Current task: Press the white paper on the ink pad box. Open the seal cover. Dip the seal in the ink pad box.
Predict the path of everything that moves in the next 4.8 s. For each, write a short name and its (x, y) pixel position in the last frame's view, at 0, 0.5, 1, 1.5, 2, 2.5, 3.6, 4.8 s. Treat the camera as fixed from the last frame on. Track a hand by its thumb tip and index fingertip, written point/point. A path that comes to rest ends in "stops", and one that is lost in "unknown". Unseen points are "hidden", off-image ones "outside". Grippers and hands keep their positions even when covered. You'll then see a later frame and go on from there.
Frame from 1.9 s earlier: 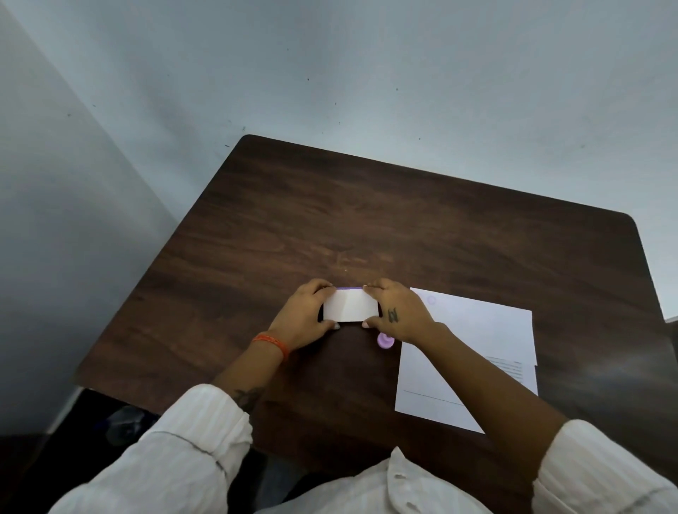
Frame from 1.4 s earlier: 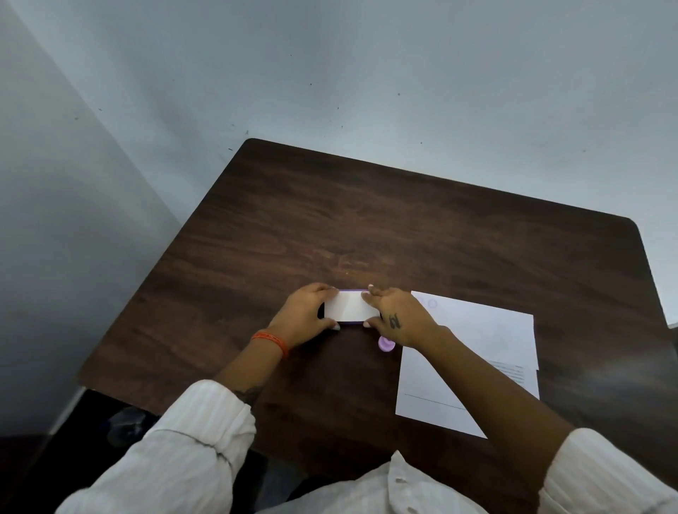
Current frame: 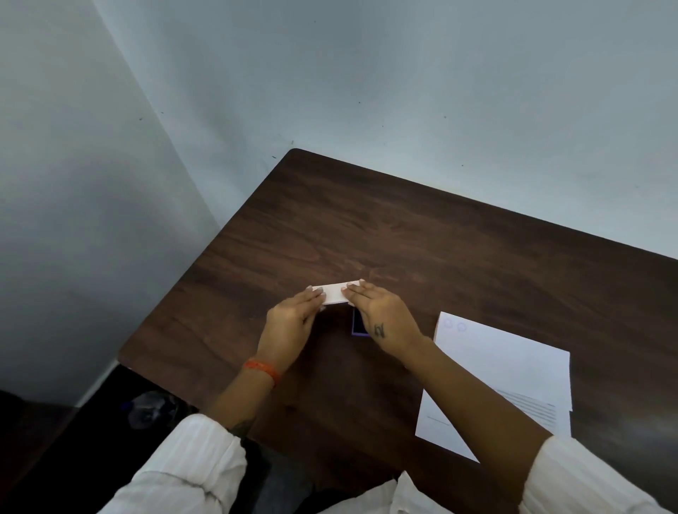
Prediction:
white paper ink pad cover: (336, 293) (316, 313) (318, 316) (313, 314) stops
small pink seal stamp: (413, 358) (413, 358) (413, 358) (413, 358) (415, 357) (422, 356) (416, 364) (419, 341)
left hand: (314, 311)/(321, 296) (301, 337)/(307, 322) (302, 340)/(310, 323) (386, 347)/(385, 313) (410, 371)/(411, 346) (417, 363)/(415, 344) (416, 371)/(411, 357) (368, 335)/(355, 294)
right hand: (364, 302)/(345, 281) (345, 333)/(329, 316) (341, 321)/(327, 305) (413, 323)/(416, 308) (409, 350)/(411, 354) (412, 353)/(415, 350) (416, 355)/(424, 349) (415, 338)/(420, 331)

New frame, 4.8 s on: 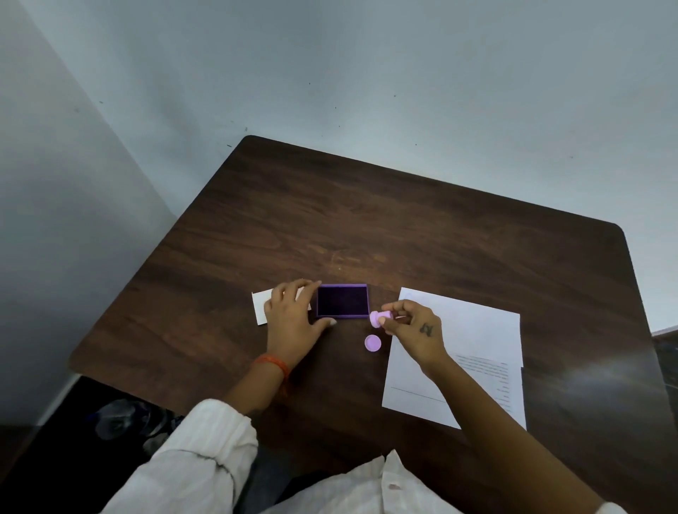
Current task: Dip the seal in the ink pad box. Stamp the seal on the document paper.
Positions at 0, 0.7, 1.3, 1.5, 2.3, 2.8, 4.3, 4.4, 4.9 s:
small pink seal stamp: (380, 317) (330, 303) (331, 293) (327, 293) (349, 279) (445, 318) (439, 299) stops
left hand: (333, 316)/(317, 277) (330, 316)/(319, 278) (330, 317)/(319, 278) (330, 317)/(319, 279) (331, 316)/(318, 271) (386, 310)/(379, 274) (426, 321)/(421, 283) stops
right hand: (377, 314)/(382, 308) (328, 304)/(326, 292) (331, 288)/(328, 288) (327, 294)/(325, 289) (345, 281)/(349, 273) (447, 318)/(438, 313) (437, 297)/(438, 293) (436, 298)/(438, 292) (435, 306)/(435, 296)

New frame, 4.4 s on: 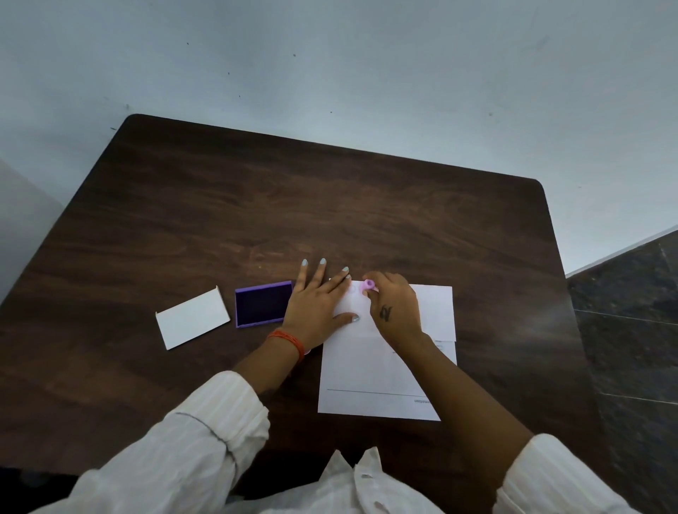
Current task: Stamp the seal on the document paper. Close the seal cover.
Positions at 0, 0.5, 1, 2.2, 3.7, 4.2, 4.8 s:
small pink seal stamp: (369, 286) (367, 286) (367, 286) (340, 331) (310, 340) (313, 338) (314, 334)
left hand: (358, 310)/(352, 270) (359, 310)/(352, 269) (359, 310)/(353, 269) (307, 364)/(294, 321) (305, 353)/(300, 334) stops
right hand: (367, 285)/(369, 277) (367, 292)/(366, 282) (365, 287)/(365, 283) (345, 329)/(340, 321) (299, 342)/(302, 329) (305, 331)/(310, 331) (305, 339)/(314, 322)

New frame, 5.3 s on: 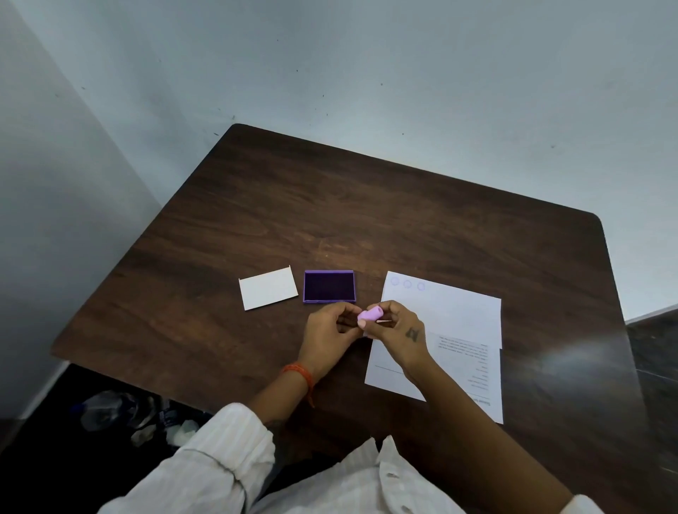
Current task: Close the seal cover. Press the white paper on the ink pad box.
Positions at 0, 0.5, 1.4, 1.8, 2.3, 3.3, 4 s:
white paper ink pad cover: (268, 288) (268, 288) (271, 289) (269, 289) (322, 273) (333, 285) (332, 286)
left hand: (364, 326)/(363, 310) (348, 331)/(346, 308) (271, 306)/(257, 265) (265, 303)/(256, 268) (310, 285)/(310, 248) (324, 296)/(324, 260) (323, 297)/(323, 261)
right hand: (360, 318)/(367, 310) (357, 323)/(362, 314) (283, 303)/(276, 262) (287, 295)/(274, 262) (337, 285)/(330, 251) (347, 298)/(342, 265) (344, 300)/(340, 267)

